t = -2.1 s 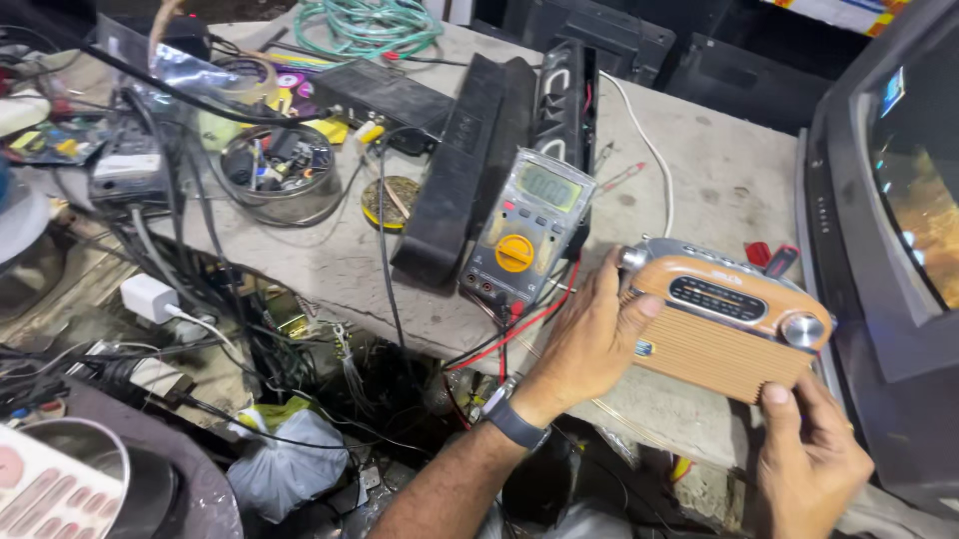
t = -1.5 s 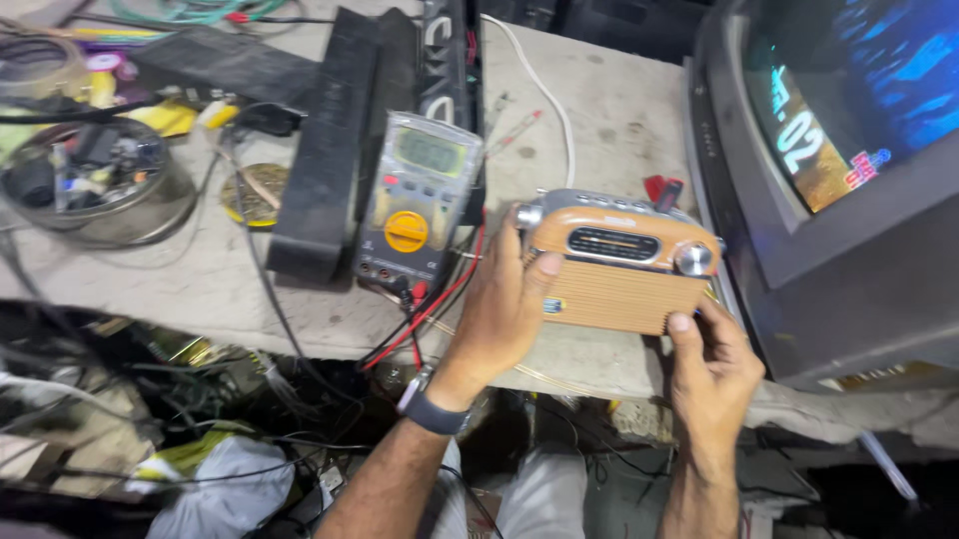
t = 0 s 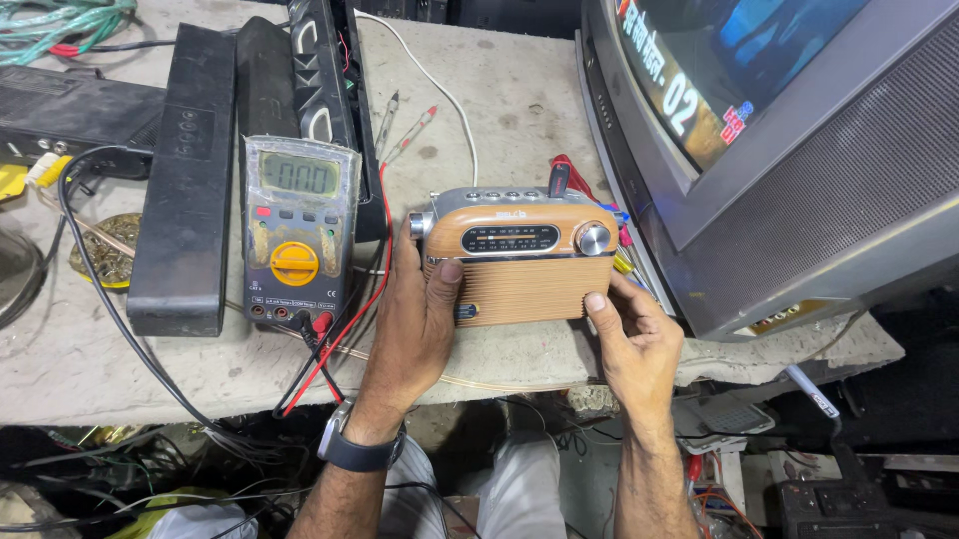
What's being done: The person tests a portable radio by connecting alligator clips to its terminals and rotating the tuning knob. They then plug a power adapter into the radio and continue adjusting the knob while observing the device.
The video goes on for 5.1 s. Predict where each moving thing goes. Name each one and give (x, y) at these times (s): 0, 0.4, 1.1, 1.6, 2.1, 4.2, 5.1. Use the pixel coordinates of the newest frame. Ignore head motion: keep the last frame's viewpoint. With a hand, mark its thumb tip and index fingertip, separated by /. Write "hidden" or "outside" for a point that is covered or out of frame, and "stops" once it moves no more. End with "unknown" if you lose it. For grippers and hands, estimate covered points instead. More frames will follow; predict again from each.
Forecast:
wood-tone retro portable radio: (517, 255) (515, 253) (499, 279) (488, 278) (489, 281) (492, 344) (500, 303)
black power cord with plug: hidden hidden hidden hidden hidden outside (401, 451)
left hand: (453, 262)/(413, 211) (449, 263)/(414, 207) (445, 300)/(402, 229) (435, 300)/(391, 227) (436, 301)/(392, 228) (425, 322)/(397, 284) (400, 476)/(423, 461)
right hand: (593, 300)/(603, 269) (589, 299)/(609, 261) (613, 244)/(614, 216) (569, 217)/(556, 210) (572, 219)/(557, 219) outside outside/(403, 532)

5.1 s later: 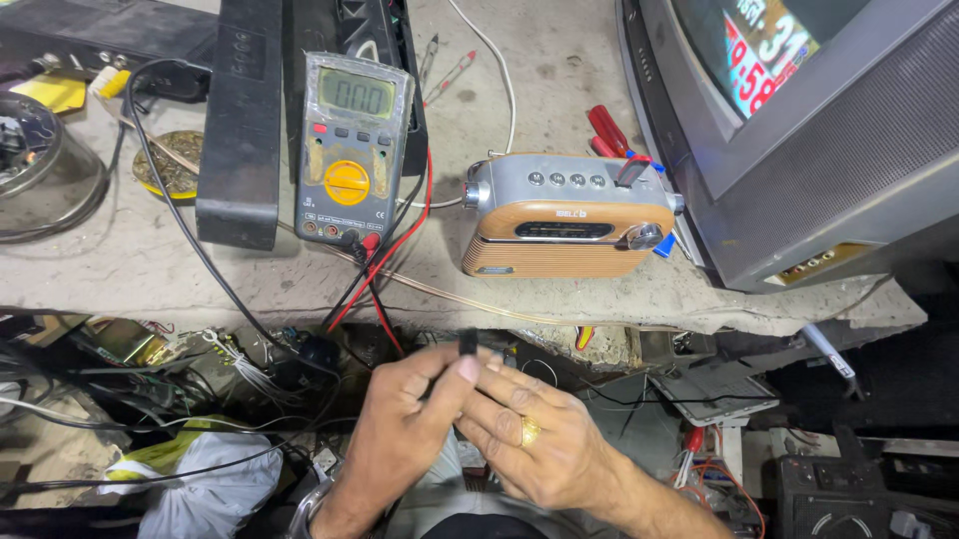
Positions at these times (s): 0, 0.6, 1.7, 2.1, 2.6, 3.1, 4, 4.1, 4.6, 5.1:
wood-tone retro portable radio: (566, 214) (567, 218) (551, 178) (556, 193) (575, 179) (579, 166) (572, 177) (571, 177) (575, 201) (571, 213)
black power cord with plug: (468, 346) (463, 227) (558, 301) (479, 236) (478, 218) hidden hidden hidden (457, 259) (457, 259)
left hand: (469, 364)/(485, 359) (455, 241)/(481, 262) (546, 325)/(547, 322) (481, 250)/(495, 254) (502, 227)/(495, 239) (522, 206)/(519, 223) (533, 219)/(532, 204) (538, 215)/(531, 171) (579, 311)/(530, 239) (602, 342)/(517, 248)
right hand: (488, 442)/(470, 412) (530, 339)/(618, 249) (578, 248)/(619, 197) (588, 228)/(617, 203) (633, 232)/(654, 192) (635, 217)/(645, 190) (620, 230)/(642, 185) (625, 229)/(638, 191) (584, 286)/(697, 220) (591, 322)/(635, 259)

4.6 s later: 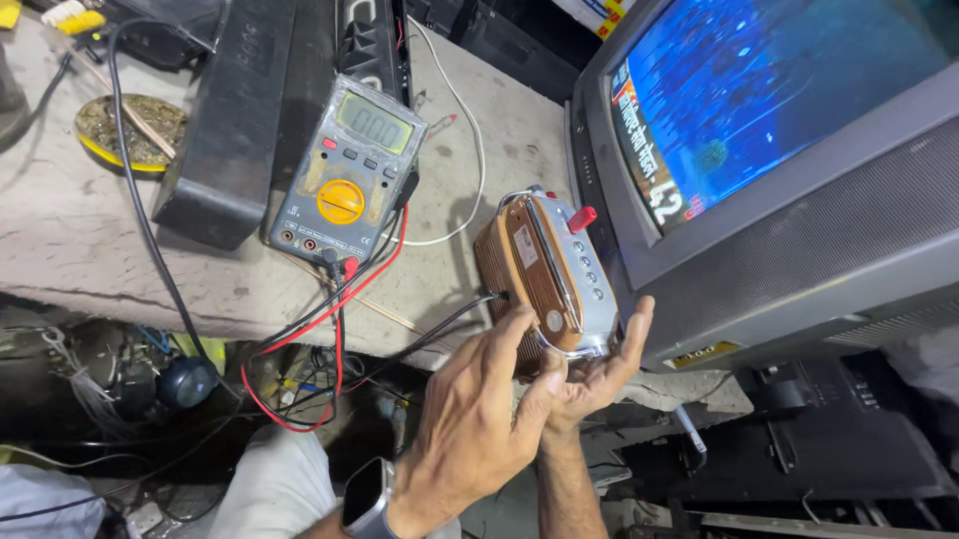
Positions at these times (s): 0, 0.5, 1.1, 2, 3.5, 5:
wood-tone retro portable radio: (547, 279) (547, 288) (543, 298) (531, 276) (542, 261) (537, 271)
left hand: (555, 376)/(525, 306) (562, 406)/(505, 310) (510, 351)/(490, 251) (495, 292)/(512, 213) (501, 236)/(498, 197) (529, 248)/(497, 192)
right hand: (550, 354)/(642, 315) (550, 387)/(581, 336) (582, 344)/(630, 317) (540, 336)/(567, 287) (599, 242)/(593, 233) (597, 311)/(588, 297)

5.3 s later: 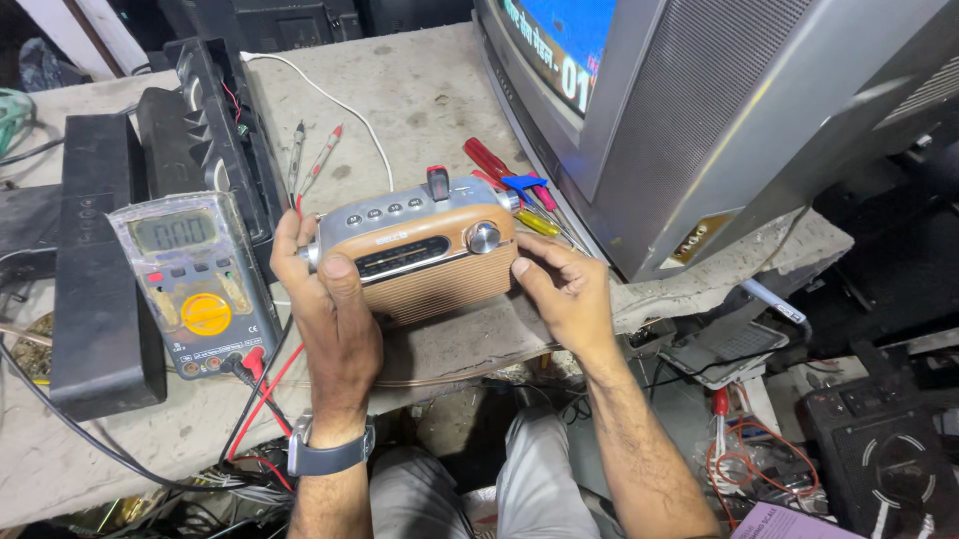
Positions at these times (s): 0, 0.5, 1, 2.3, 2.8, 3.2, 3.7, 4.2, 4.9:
wood-tone retro portable radio: (420, 252) (435, 242) (446, 234) (451, 224) (453, 225) (448, 226) (447, 227) (471, 207) (438, 255)
left hand: (334, 262)/(295, 216) (333, 250)/(303, 206) (319, 251)/(292, 205) (318, 248)/(280, 207) (321, 249)/(281, 209) (325, 247)/(283, 209) (324, 251)/(284, 211) (347, 242)/(293, 206) (351, 298)/(302, 265)
right hand: (517, 264)/(514, 235) (513, 269)/(527, 228) (507, 266)/(513, 234) (501, 264)/(509, 235) (501, 264)/(506, 234) (498, 265)/(506, 232) (496, 269)/(507, 231) (508, 263)/(510, 227) (493, 324)/(542, 251)

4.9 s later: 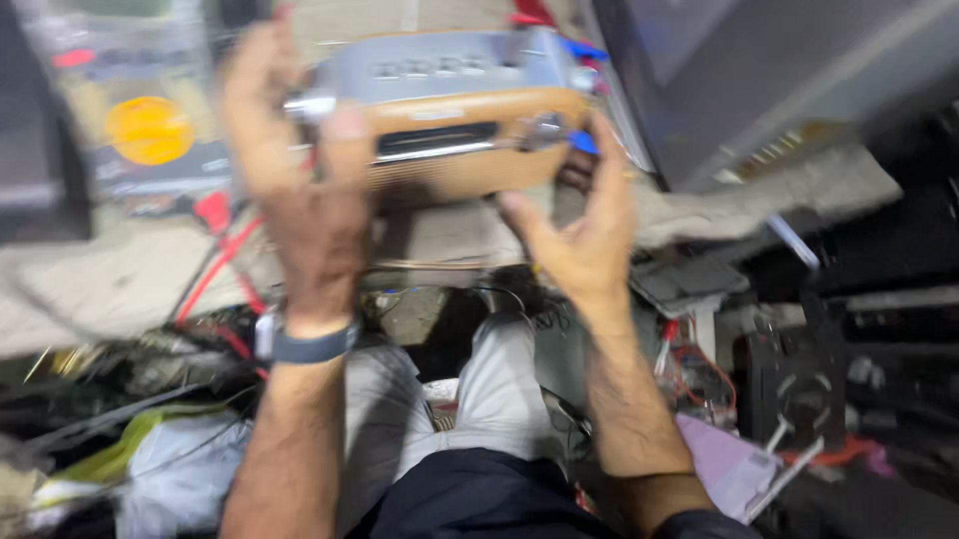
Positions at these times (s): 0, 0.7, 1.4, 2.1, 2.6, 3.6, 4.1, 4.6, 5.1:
wood-tone retro portable radio: (450, 120) (483, 136) (483, 136) (483, 136) (483, 136) (483, 136) (483, 136) (483, 136) (485, 109)
black power cord with plug: hidden (701, 278) hidden hidden hidden hidden (385, 207) stops
left hand: (365, 128)/(299, 73) (621, 217)/(635, 193) (605, 213)/(608, 180) (593, 225)/(598, 186) (586, 228)/(586, 194) (598, 219)/(600, 186) (643, 218)/(648, 190) (647, 208)/(660, 188) (556, 266)/(554, 262)
right hand: (514, 204)/(592, 124) (671, 280)/(685, 273) (663, 180)/(666, 169) (679, 232)/(687, 221) (658, 213)/(663, 201) (658, 202)/(663, 190) (667, 263)/(677, 252) (719, 292)/(729, 271) (580, 147)/(602, 90)

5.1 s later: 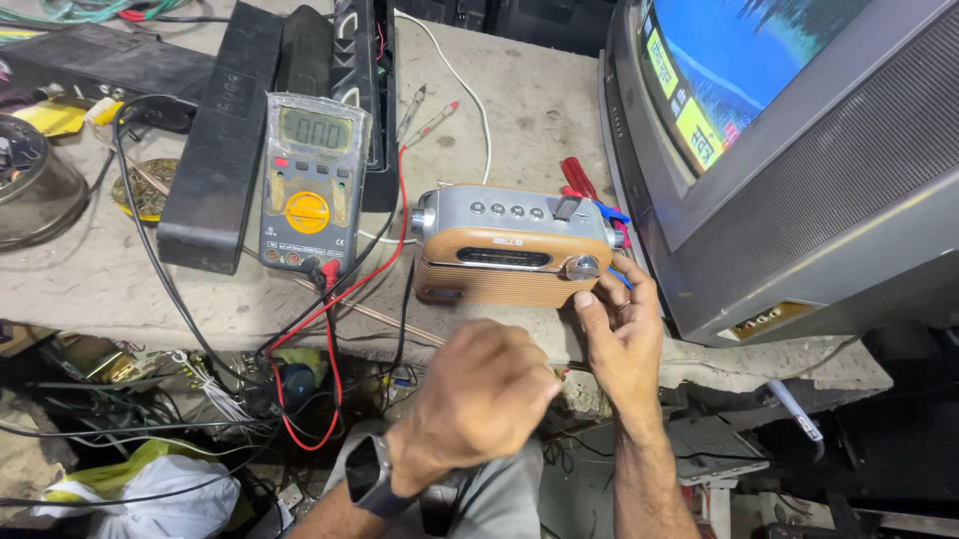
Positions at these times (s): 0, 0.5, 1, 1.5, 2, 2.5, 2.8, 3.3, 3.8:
wood-tone retro portable radio: (512, 247) (505, 246) (503, 242) (507, 238) (500, 236) stops
left hand: (544, 391)/(542, 387) (415, 241)/(396, 200) (388, 222)/(388, 189) (385, 218)/(392, 194) (377, 214)/(379, 180) (379, 218)/(382, 179) (385, 223)/(384, 183) stops
right hand: (585, 294)/(610, 254) (573, 296)/(585, 265) (565, 290)/(575, 266) (558, 288)/(569, 271) (548, 287)/(563, 266) stops

